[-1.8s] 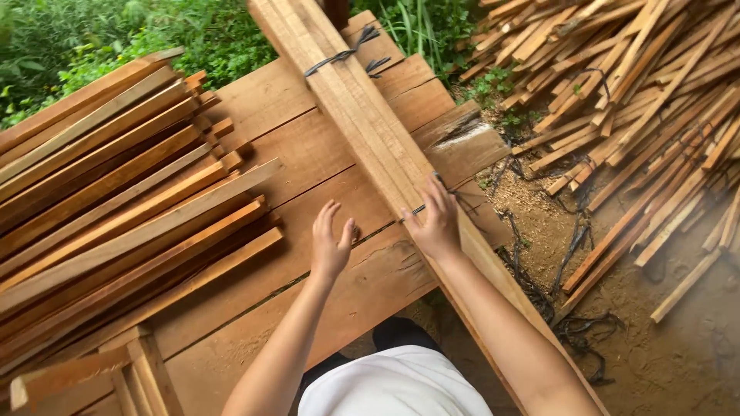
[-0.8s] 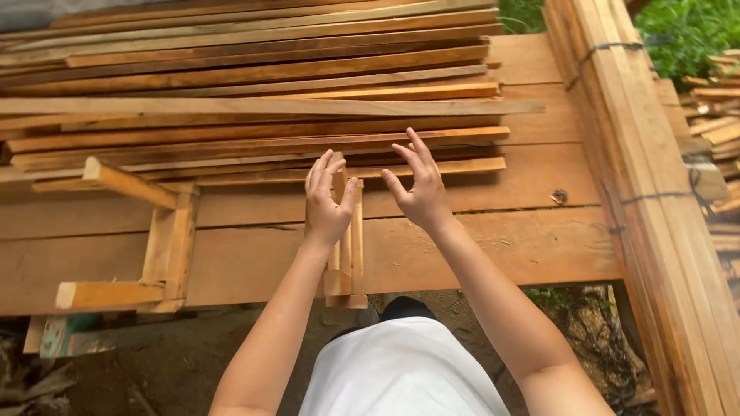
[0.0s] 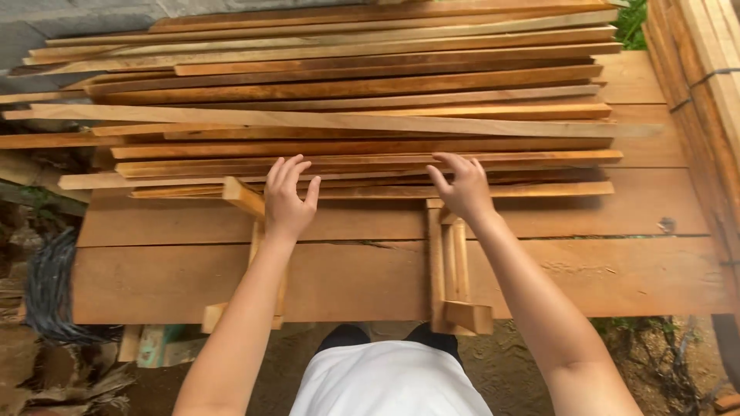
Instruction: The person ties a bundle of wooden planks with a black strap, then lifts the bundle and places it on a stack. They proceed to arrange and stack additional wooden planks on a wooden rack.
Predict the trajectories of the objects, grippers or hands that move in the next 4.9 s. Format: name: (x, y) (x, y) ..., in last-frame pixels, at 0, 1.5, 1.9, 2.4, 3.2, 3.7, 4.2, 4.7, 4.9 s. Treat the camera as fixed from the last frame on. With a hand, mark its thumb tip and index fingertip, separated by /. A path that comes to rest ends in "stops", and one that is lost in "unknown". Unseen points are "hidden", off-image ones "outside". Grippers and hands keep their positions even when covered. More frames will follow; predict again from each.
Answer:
orange-brown wooden plank: (370, 162) (370, 162) (370, 162) (375, 185) (375, 205) (376, 213) (365, 229) (367, 241) (368, 243)
left hand: (319, 178)/(310, 164) (289, 166)/(283, 161) (336, 158)/(329, 143) (321, 176)/(317, 163) (297, 213)/(301, 206) (314, 225)/(318, 206) (314, 227)/(319, 211) (323, 236)/(325, 231) (324, 238)/(327, 229)
right hand: (429, 169)/(432, 155) (428, 179)/(442, 173) (396, 155)/(412, 151) (407, 178)/(412, 164) (400, 201)/(418, 203) (391, 217)/(399, 197) (389, 228)/(394, 209) (385, 237)/(389, 220) (384, 241)/(388, 225)

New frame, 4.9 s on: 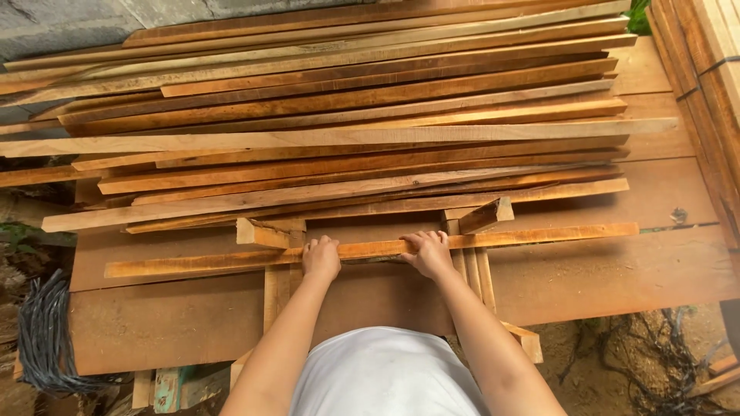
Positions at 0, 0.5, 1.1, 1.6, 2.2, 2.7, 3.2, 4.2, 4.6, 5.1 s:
orange-brown wooden plank: (372, 248) (373, 294) (379, 312) (381, 313) (378, 316) (379, 314) (374, 318) stops
left hand: (335, 258)/(336, 247) (346, 298)/(338, 288) (350, 321)/(340, 305) (350, 323)/(338, 306) (347, 323)/(336, 308) (350, 322)/(337, 307) (344, 330)/(336, 319) (356, 320)/(337, 324) (354, 323)/(342, 316) (357, 329)/(348, 315)
right hand: (402, 257)/(403, 239) (400, 299)/(405, 285) (403, 317)/(410, 303) (403, 320)/(411, 304) (402, 322)/(413, 306) (402, 320)/(411, 305) (406, 324)/(413, 308) (396, 327)/(415, 312) stops

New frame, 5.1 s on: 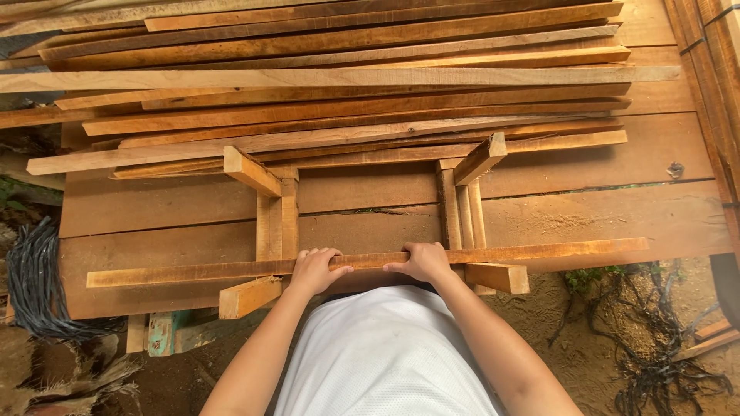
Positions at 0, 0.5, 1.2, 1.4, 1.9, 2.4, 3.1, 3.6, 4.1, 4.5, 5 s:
orange wooden plank: (355, 107) (355, 107) (355, 107) (355, 107) (355, 107) (361, 106) (370, 101) (382, 181) (362, 191) (364, 213) (363, 243)
left hand: (349, 269)/(341, 258) (346, 272)/(337, 259) (346, 265)/(338, 257) (346, 257)/(338, 263) (346, 158)/(337, 150) (336, 138)/(322, 109) (340, 120)/(325, 86) (358, 204)/(349, 193) (345, 203)/(342, 189) (345, 222)/(341, 210) (348, 262)/(351, 250)
right hand: (384, 268)/(403, 258) (391, 270)/(407, 255) (385, 267)/(394, 254) (384, 257)/(395, 257) (381, 143)/(391, 134) (387, 130)/(403, 101) (404, 122)/(406, 93) (413, 203)/(422, 180) (389, 201)/(390, 183) (384, 213)/(388, 207) (378, 240)/(386, 238)

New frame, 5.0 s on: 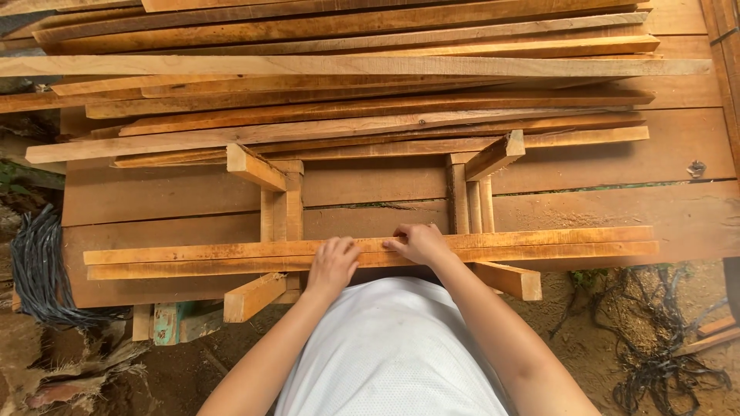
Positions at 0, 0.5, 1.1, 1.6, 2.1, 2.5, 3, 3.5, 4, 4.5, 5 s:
orange wooden plank: (372, 245) (379, 221) (376, 238) stops
orange plank with tapered end: (384, 105) (384, 105) (384, 105) (384, 105) (384, 105) (384, 105) (384, 105) (384, 105) (384, 105) (384, 105) (396, 89)
left hand: (356, 262)/(359, 250) (359, 267)/(364, 254) (356, 261)/(362, 259) (355, 265)/(347, 230) (356, 265)/(348, 231) (359, 264)/(349, 232) (357, 263)/(350, 231) (356, 263)/(350, 227) (366, 251)/(348, 232) (363, 214)/(353, 221) (343, 122)/(335, 107)
right hand: (387, 243)/(395, 240) (378, 231)/(386, 215) (375, 242)/(383, 232) (369, 248)/(387, 237) (367, 245)/(389, 237) (368, 245)/(390, 238) (368, 244)/(389, 237) (369, 251)/(388, 234) (373, 248)/(388, 233) (380, 223)/(390, 219) (411, 118)/(424, 98)

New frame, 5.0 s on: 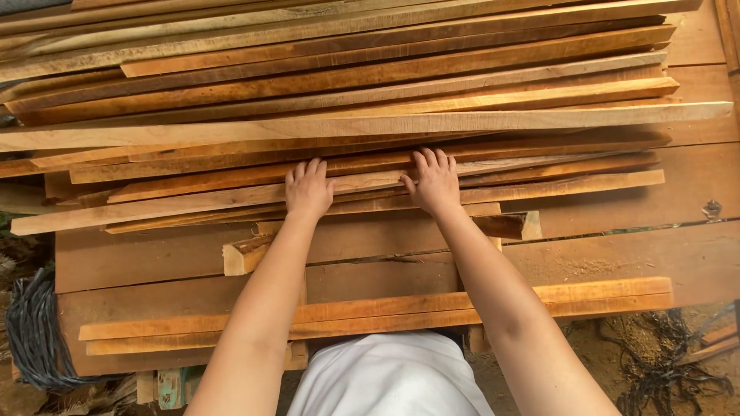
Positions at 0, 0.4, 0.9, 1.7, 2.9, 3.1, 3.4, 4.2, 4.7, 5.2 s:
orange plank with tapered end: (387, 159) (387, 173) (383, 188) (377, 283) (388, 292) (388, 295) (388, 293) (385, 293) (382, 277) (383, 299)
left hand: (332, 183)/(322, 165) (325, 177)/(320, 174) (318, 199)/(323, 178) (337, 298)/(310, 275) (339, 305)/(331, 287) (352, 318)/(348, 295) (354, 331)/(358, 307) (355, 328)/(359, 306) (355, 329)/(359, 306) (354, 332)/(355, 312)
right hand: (404, 177)/(417, 154) (410, 164)/(423, 164) (409, 192)/(420, 177) (424, 280)/(418, 255) (392, 297)/(398, 280) (391, 296)/(398, 281) (388, 292)/(397, 280) (382, 292)/(395, 277) (380, 284)/(389, 263) (369, 301)/(393, 290)

